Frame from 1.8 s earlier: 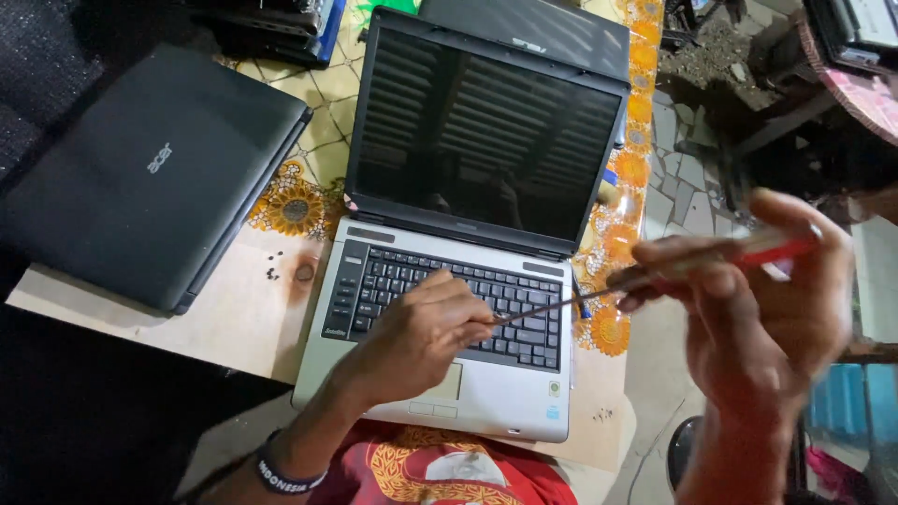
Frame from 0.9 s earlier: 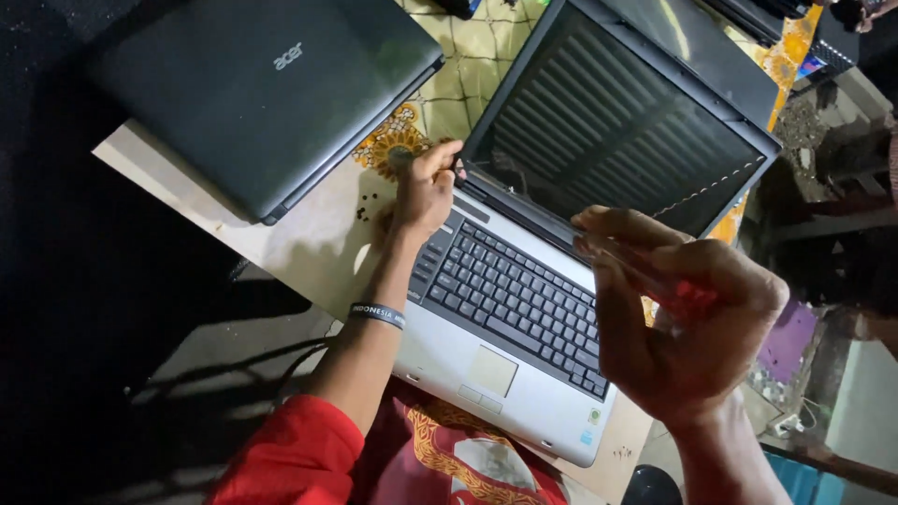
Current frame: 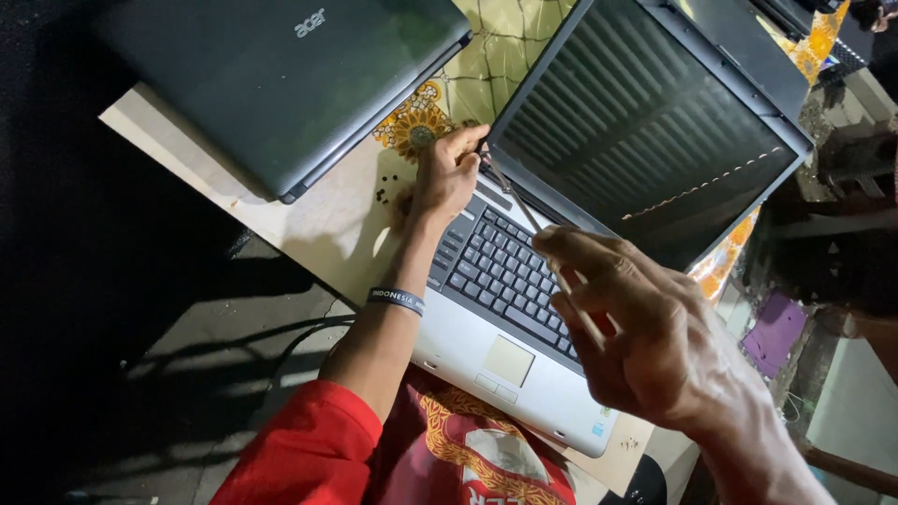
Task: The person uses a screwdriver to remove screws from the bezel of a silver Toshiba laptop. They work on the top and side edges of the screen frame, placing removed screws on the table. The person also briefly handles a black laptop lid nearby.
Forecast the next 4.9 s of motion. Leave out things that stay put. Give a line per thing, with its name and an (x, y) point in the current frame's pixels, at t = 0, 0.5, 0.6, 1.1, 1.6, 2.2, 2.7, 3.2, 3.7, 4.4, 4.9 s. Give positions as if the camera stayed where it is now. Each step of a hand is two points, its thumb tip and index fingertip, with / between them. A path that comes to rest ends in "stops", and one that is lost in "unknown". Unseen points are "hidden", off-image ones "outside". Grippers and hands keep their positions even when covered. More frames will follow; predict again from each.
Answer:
long screwdriver with red and clear handle: (547, 248) (512, 279) (507, 280) (588, 226) (580, 219) (581, 227) (545, 243) (538, 254) (552, 239) (571, 218) (542, 239)
left hand: (473, 159)/(484, 124) (471, 153)/(484, 126) (473, 152)/(483, 125) (477, 153)/(484, 127) (470, 156)/(489, 132) (460, 172)/(488, 131) (459, 170)/(487, 129) (464, 162)/(491, 129) (484, 166)/(508, 148) (482, 165)/(498, 148) (481, 168)/(499, 145)
right hand: (562, 297)/(572, 292) (535, 380)/(535, 385) (517, 387)/(531, 389) (587, 249)/(643, 241) (621, 240)/(656, 274) (576, 250)/(661, 265) (538, 297)/(563, 271) (560, 283)/(567, 244) (614, 276)/(578, 284) (583, 273)/(665, 236) (602, 287)/(568, 261)

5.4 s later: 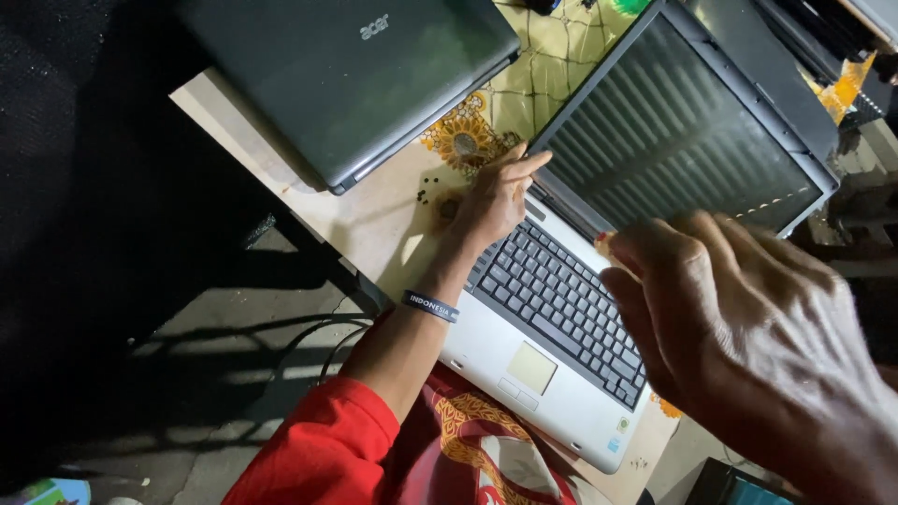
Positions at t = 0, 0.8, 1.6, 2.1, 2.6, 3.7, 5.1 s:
long screwdriver with red and clear handle: (605, 244) (618, 209) (671, 202) (694, 200) (701, 201) (758, 246) (860, 334)
left hand: (516, 181)/(547, 152) (629, 218)/(605, 205) (618, 204)/(659, 185) (640, 226)/(676, 208) (628, 207)/(674, 198) (516, 164)/(516, 166) (479, 167)/(479, 170)
right hand: (626, 259)/(646, 251) (613, 220)/(694, 240) (710, 238)/(680, 222) (744, 250)/(684, 193) (749, 239)/(704, 216) (754, 244)/(796, 210) (897, 415)/(890, 400)

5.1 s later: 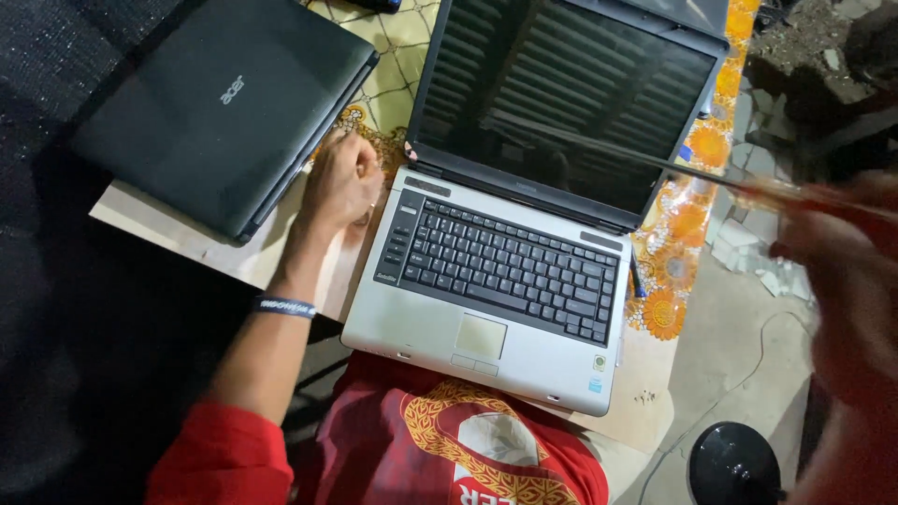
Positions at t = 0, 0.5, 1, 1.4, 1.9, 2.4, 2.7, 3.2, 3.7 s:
long screwdriver with red and clear handle: (744, 188) (874, 256) outside outside outside outside outside outside (877, 226)
silver Toshiba laptop: (519, 205) (519, 205) (519, 205) (500, 206) (500, 203) (502, 206) stops
left hand: (371, 169)/(370, 172) (329, 209)/(338, 212) (480, 110)/(493, 108) (703, 36)/(744, 16) (759, 33)/(754, 41) (758, 31)/(738, 45) (756, 35)/(733, 46) (755, 40)/(736, 41) (752, 41)/(732, 43)

